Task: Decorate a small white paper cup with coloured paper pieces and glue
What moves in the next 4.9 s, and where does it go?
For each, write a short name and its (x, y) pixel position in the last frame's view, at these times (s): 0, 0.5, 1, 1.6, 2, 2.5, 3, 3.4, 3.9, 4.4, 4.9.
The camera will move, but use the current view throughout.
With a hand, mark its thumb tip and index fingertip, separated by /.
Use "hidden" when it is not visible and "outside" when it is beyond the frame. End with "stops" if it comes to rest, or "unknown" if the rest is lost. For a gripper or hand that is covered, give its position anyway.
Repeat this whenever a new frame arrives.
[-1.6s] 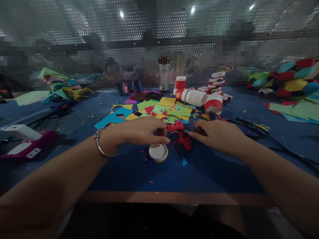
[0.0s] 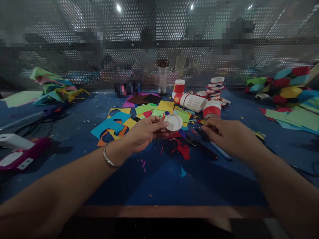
white paper cup base with green circle face: (173, 123) (172, 130) (171, 138) (176, 136) (178, 139) (177, 143) (170, 130) (169, 130) (171, 135) (173, 142) (173, 143)
dark blue hot glue gun: (221, 132) (221, 132) (221, 132) (221, 132) (221, 132) (221, 132) (227, 135) (230, 127) (233, 134) (223, 141) (223, 142)
left hand: (170, 125)/(165, 125) (168, 130)/(161, 130) (167, 139)/(160, 138) (163, 138)/(166, 137) (161, 140)/(172, 142) (175, 140)/(168, 144) (169, 129)/(160, 136) (169, 131)/(160, 135) (173, 139)/(161, 139) (175, 144)/(164, 145) (175, 145)/(165, 146)
right hand: (204, 128)/(206, 132) (214, 123)/(216, 128) (209, 137)/(213, 140) (186, 135)/(196, 151) (185, 141)/(194, 151) (186, 144)/(189, 151) (228, 139)/(224, 133) (230, 135)/(229, 133) (226, 142)/(230, 158) (221, 147)/(218, 160) (221, 149)/(214, 159)

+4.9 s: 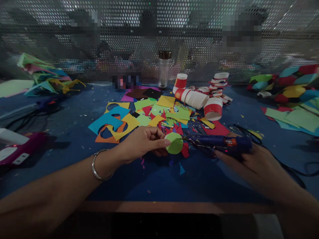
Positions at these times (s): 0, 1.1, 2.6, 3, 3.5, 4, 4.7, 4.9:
white paper cup base with green circle face: (174, 143) (172, 146) (171, 134) (171, 135) (171, 135) (171, 135) (169, 132) (169, 131)
dark blue hot glue gun: (224, 143) (221, 146) (226, 150) (226, 151) (225, 151) (227, 145) (224, 128) (226, 129)
left hand: (176, 144)/(165, 144) (177, 147)/(163, 145) (171, 137)/(160, 135) (170, 137)/(161, 137) (171, 137)/(160, 137) (171, 136)/(160, 136) (171, 133)/(159, 135) (169, 132)/(159, 134)
right hand: (222, 149)/(213, 158) (218, 154)/(214, 155) (218, 154)/(218, 161) (219, 154)/(222, 167) (219, 154)/(222, 167) (221, 150)/(221, 159) (228, 132)/(224, 127) (229, 136)/(223, 128)

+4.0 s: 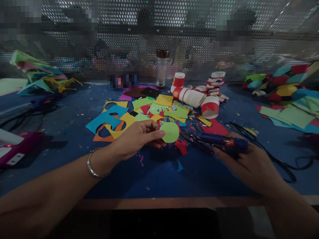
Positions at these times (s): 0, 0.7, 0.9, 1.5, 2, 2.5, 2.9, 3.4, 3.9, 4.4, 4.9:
white paper cup base with green circle face: (169, 132) (168, 129) (167, 129) (165, 126) (165, 126) (169, 131) (172, 138) (174, 141) (171, 135) (163, 122) (164, 124)
dark blue hot glue gun: (223, 141) (221, 126) (223, 127) (225, 132) stops
small red paper piece: hidden hidden hidden hidden (186, 142) (185, 130) (182, 131) (179, 133) (178, 127) (167, 112) (168, 114)
left hand: (170, 134)/(159, 134) (169, 130)/(158, 133) (168, 129)/(157, 132) (166, 126)/(155, 129) (166, 126)/(156, 129) (169, 133)/(159, 134) (173, 141)/(162, 139) (176, 146)/(164, 144) (172, 139)/(160, 137) (163, 125)/(152, 125) (163, 127)/(152, 126)
right hand: (218, 147)/(218, 156) (225, 129)/(221, 124) (226, 133)/(220, 125) (185, 144)/(182, 141) (186, 142)/(186, 142) (183, 131)/(187, 130) (180, 132)/(185, 132) (177, 135)/(183, 133) (181, 129)/(183, 127) (183, 145)/(182, 147) (183, 152)/(184, 154)

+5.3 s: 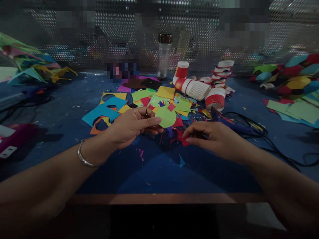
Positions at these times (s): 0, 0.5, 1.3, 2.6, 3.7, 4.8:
white paper cup base with green circle face: (165, 118) (166, 117) (166, 118) (173, 116) (179, 118) (174, 119)
small red paper piece: (171, 107) (171, 107) (172, 108) (179, 101) (186, 105) (181, 108)
small purple paper piece: hidden hidden (184, 127) (180, 133) (184, 137) (176, 137)
left hand: (165, 121)/(153, 120) (165, 120)/(153, 120) (165, 121)/(154, 121) (171, 119)/(162, 119) (170, 119)/(169, 120) (167, 120)/(163, 120)
right hand: (185, 140)/(184, 142) (183, 132)/(192, 142) (184, 128)/(185, 133) (183, 129)/(179, 130) (186, 137)/(183, 137) (188, 130)/(193, 131)

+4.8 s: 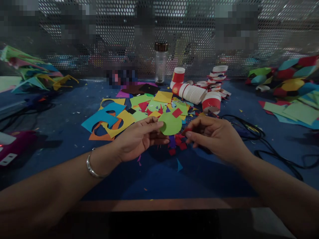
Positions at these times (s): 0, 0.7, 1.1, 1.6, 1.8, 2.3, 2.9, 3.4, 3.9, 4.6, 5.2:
white paper cup base with green circle face: (170, 123) (174, 129) (175, 131) (169, 124) (166, 123) (170, 128) (171, 131) (172, 130) (173, 131) (172, 127) (172, 127)
small red paper piece: (177, 113) (186, 121) (186, 125) (179, 116) (175, 117) (181, 123) (183, 123) (183, 123) (185, 125) (183, 120) (183, 121)
small purple paper piece: (172, 141) (171, 147) (170, 148) (166, 142) (163, 139) hidden hidden hidden hidden hidden hidden
left hand: (164, 124)/(160, 124) (169, 124)/(166, 127) (172, 125)/(166, 128) (162, 120)/(163, 122) (162, 119)/(159, 121) (172, 126)/(163, 127) (175, 131)/(165, 131) (175, 129)/(163, 128) (175, 131)/(165, 129) (173, 125)/(163, 125) (174, 125)/(164, 125)
right hand: (184, 134)/(189, 134) (178, 144)/(176, 144) (179, 145)/(175, 144) (180, 135)/(182, 138) (182, 133)/(185, 138) (181, 138)/(182, 142) (182, 138)/(184, 142) (181, 137)/(182, 142) (180, 139)/(186, 144) (177, 135)/(183, 140) (180, 134)/(186, 143)

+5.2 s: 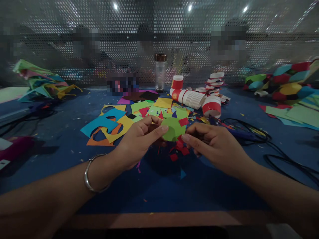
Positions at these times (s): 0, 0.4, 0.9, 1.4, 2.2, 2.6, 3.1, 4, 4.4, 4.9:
white paper cup base with green circle face: (172, 129) (174, 129) (173, 132) (173, 140) (177, 133) (179, 129) (181, 130) (163, 123) (162, 123) (163, 127)
dark blue hot glue gun: (233, 132) (233, 132) (233, 132) (233, 132) (233, 132) (233, 132) (233, 132) (233, 132) (226, 130) (228, 115)
small red paper piece: (183, 121) (187, 121) (184, 139) (181, 153) (183, 145) (185, 141) (188, 142) (165, 134) (163, 134) (160, 138)
small purple paper piece: hidden hidden hidden hidden (161, 127) (162, 123) (164, 127) (149, 116) (149, 116) (153, 117)
left hand: (174, 126)/(164, 127) (177, 140)/(167, 125) (172, 127)/(171, 125) (175, 128)/(171, 126) (166, 133)/(159, 129) (164, 132)/(158, 130) (182, 152)/(178, 137) (160, 122)/(158, 122) (160, 122)/(156, 123) (161, 124)/(155, 126)
right hand: (181, 136)/(188, 146) (182, 135)/(191, 147) (183, 128)/(189, 137) (176, 140)/(183, 142) (182, 129)/(189, 136) (184, 127)/(191, 134) (185, 129)/(190, 133) (223, 125)/(220, 124) (232, 138)/(222, 129) (223, 121)/(233, 129)

